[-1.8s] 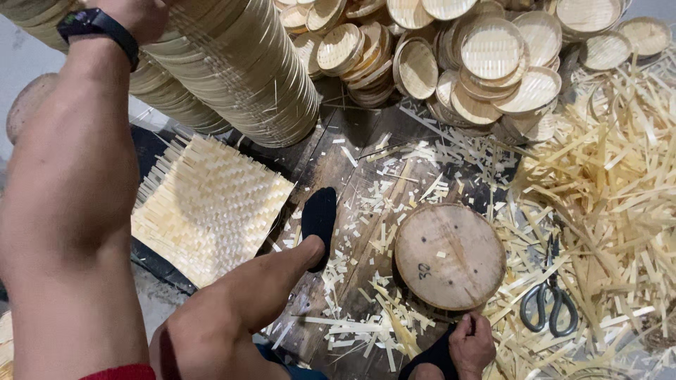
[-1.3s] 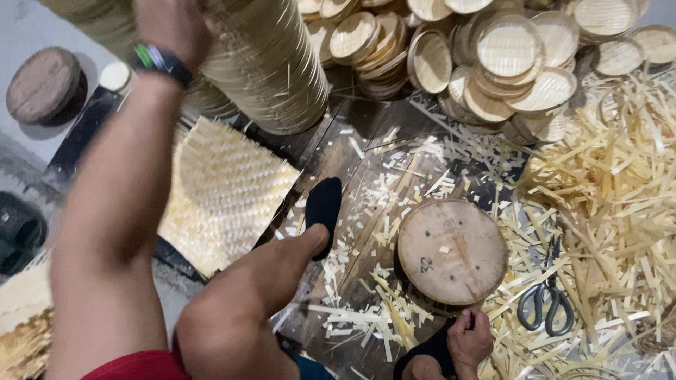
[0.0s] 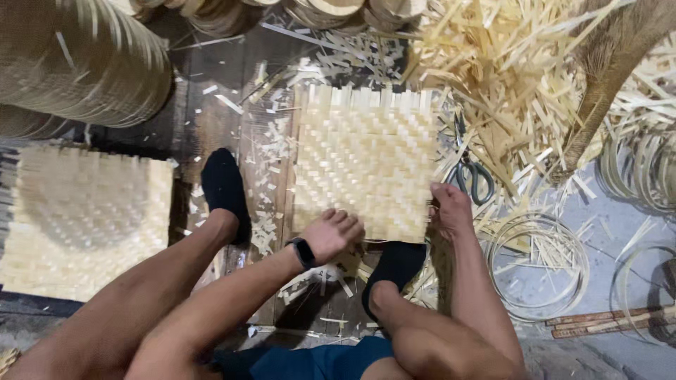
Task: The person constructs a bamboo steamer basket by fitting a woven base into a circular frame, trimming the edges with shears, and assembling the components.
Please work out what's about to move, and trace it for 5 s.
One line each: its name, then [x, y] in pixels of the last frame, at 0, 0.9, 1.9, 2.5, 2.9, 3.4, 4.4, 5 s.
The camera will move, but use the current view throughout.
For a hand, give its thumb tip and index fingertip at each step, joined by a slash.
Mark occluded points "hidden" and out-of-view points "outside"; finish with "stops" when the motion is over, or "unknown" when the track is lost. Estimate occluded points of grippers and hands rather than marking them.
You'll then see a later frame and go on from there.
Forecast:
woven bamboo mat: [364, 164] [344, 164] [348, 170] stops
thin bamboo hoop: [537, 266] [537, 266] [554, 208] [384, 173] [384, 175] [369, 155] [345, 174] [347, 178]
left hand: [346, 235]/[355, 220] [290, 175]/[277, 182] [344, 152]/[332, 124] [302, 126]/[298, 154] [307, 123]/[302, 141] [284, 140]/[301, 154] [288, 172]/[285, 166] [293, 179]/[288, 172]
right hand: [435, 183]/[427, 187] [397, 186]/[400, 189] [631, 254]/[624, 250] [485, 125]/[482, 159] [485, 141]/[483, 178] [460, 149]/[443, 168] [400, 173]/[403, 166] [400, 177]/[406, 170]

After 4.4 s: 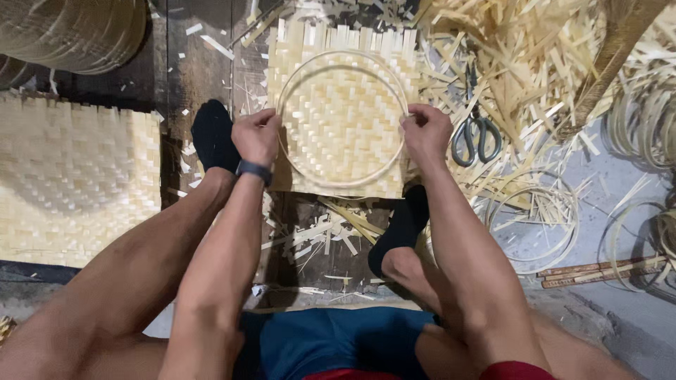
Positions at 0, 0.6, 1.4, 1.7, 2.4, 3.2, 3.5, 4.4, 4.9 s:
woven bamboo mat: [340, 111] [340, 111] [340, 111] [340, 111] [361, 86] [353, 109] [352, 111] [346, 118] [345, 118]
thin bamboo hoop: [342, 118] [343, 124] [342, 121] [343, 123] [357, 107] [353, 108] [354, 110] [346, 113] [345, 118]
left hand: [278, 115]/[274, 107] [283, 123]/[277, 116] [281, 123]/[276, 116] [281, 127]/[276, 120] [352, 46]/[348, 45] [351, 44]/[341, 56] [353, 46]/[346, 58] [308, 53]/[303, 65] [307, 68]/[305, 91]
right hand: [404, 119]/[408, 110] [403, 123]/[410, 116] [406, 121]/[410, 118] [404, 123]/[409, 121] [320, 174]/[322, 136] [370, 57]/[368, 54] [383, 50]/[381, 57] [327, 46]/[334, 50] [380, 56]/[382, 70]

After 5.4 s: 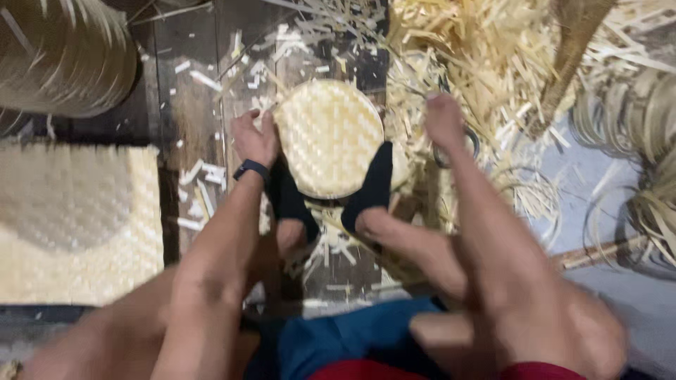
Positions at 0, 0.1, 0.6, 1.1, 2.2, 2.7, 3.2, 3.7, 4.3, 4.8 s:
woven bamboo mat: [330, 137] [330, 137] [330, 137] [332, 129] [346, 134] [348, 134] [352, 132] [347, 135] [346, 145] [344, 147]
thin bamboo hoop: [330, 139] [330, 139] [330, 139] [333, 145] [346, 136] [344, 138] [346, 133] [345, 134] [346, 143] [344, 145]
dark metal shears: [452, 142] [452, 142] [452, 142] [452, 142] [452, 142] [443, 128] [445, 201] [414, 154] [395, 133] [389, 130]
left hand: [268, 115]/[256, 115] [261, 125]/[252, 128] [262, 127]/[258, 129] [227, 108]/[246, 113] [332, 141]/[315, 103] [372, 150]/[353, 115] [363, 160]/[369, 129] [358, 166]/[372, 140] [355, 174]/[371, 148] [353, 185]/[371, 162]
right hand: [429, 97]/[430, 101] [468, 99]/[473, 103] [410, 157]/[415, 151] [425, 112]/[407, 120] [365, 136]/[360, 104] [444, 151]/[462, 131] [438, 198]/[449, 201] [419, 155]/[436, 162] [412, 135]/[426, 125] [413, 139]/[421, 139]

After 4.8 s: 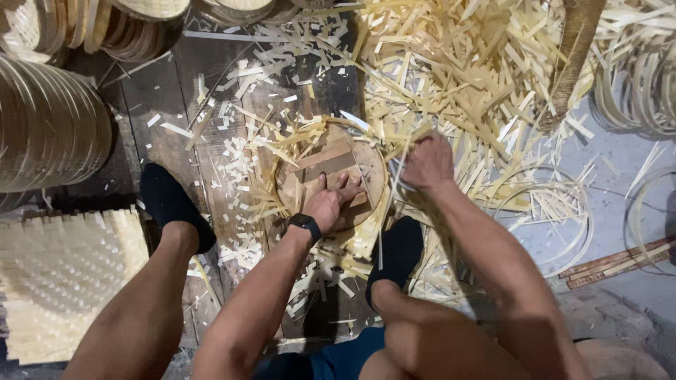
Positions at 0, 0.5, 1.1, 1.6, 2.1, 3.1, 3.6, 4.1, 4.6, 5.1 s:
dark metal shears: [387, 145] [391, 148] [410, 160] [408, 163] [399, 164] [395, 153] [385, 140] [383, 143] [386, 138] [387, 146]
left hand: [344, 218]/[362, 191] [338, 219]/[352, 205] [363, 176]/[315, 155] [365, 189]/[329, 153] [365, 189]/[325, 151] [357, 200]/[346, 157] [347, 204]/[355, 171] [348, 212]/[358, 188] [335, 207]/[353, 199] [358, 168]/[305, 157]
right hand: [407, 159]/[417, 157] [410, 156]/[416, 147] [416, 170]/[428, 156] [416, 172]/[425, 165] [404, 177]/[422, 164] [392, 160]/[411, 145] [396, 156]/[405, 141] [405, 156]/[412, 149] [413, 151]/[413, 147] [408, 156]/[411, 151]

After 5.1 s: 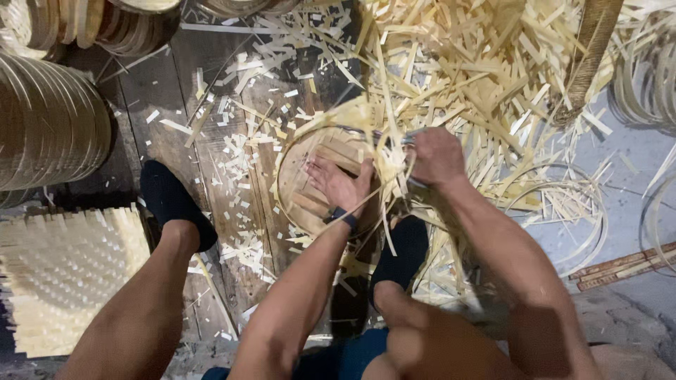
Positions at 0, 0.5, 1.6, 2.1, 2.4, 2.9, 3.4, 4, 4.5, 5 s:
dark metal shears: [401, 140] [410, 143] [408, 144] [466, 116] [504, 196] [469, 133] [454, 139] stops
left hand: [370, 163]/[317, 152] [382, 189]/[336, 148] [364, 215]/[367, 165] [363, 206]/[371, 169] [366, 177]/[336, 146] [340, 135]/[331, 113] [368, 146]/[357, 135] [293, 160]/[287, 156] [280, 168]/[277, 172] [295, 205]/[295, 210]
right hand: [423, 150]/[426, 145] [435, 148]/[442, 152] [438, 158]/[437, 148] [478, 131]/[473, 123] [483, 195]/[488, 203] [467, 152]/[488, 155] [387, 186]/[393, 189] [385, 198]/[389, 197] [386, 192]/[384, 194] [379, 195]/[378, 199]

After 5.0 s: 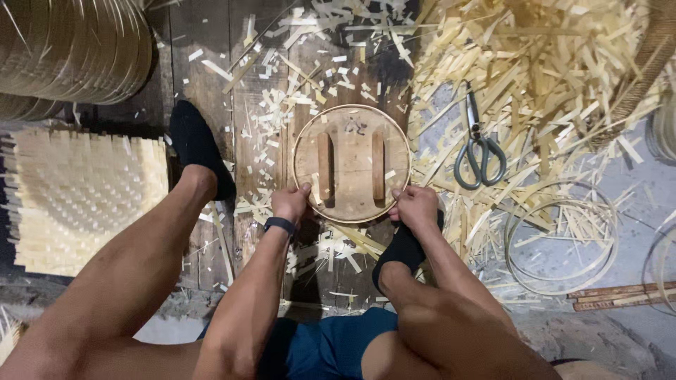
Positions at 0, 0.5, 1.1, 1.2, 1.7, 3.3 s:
woven bamboo mat: hidden hidden hidden hidden [437, 142] [361, 150]
thin bamboo hoop: [352, 164] [352, 162] [382, 136] [391, 137] [434, 148] [361, 150]
round wooden mold: [352, 164] [351, 162] [384, 145] [388, 147] [420, 168] hidden
left hand: [307, 184]/[305, 189] [329, 205]/[336, 204] [353, 165]/[350, 142] [356, 156]/[357, 129] [410, 178]/[414, 143] [397, 182]/[398, 161]
right hand: [394, 189]/[392, 193] [401, 187]/[397, 194] [382, 162]/[376, 154] [384, 163]/[380, 154] [425, 182]/[416, 156] [455, 202]/[473, 192]

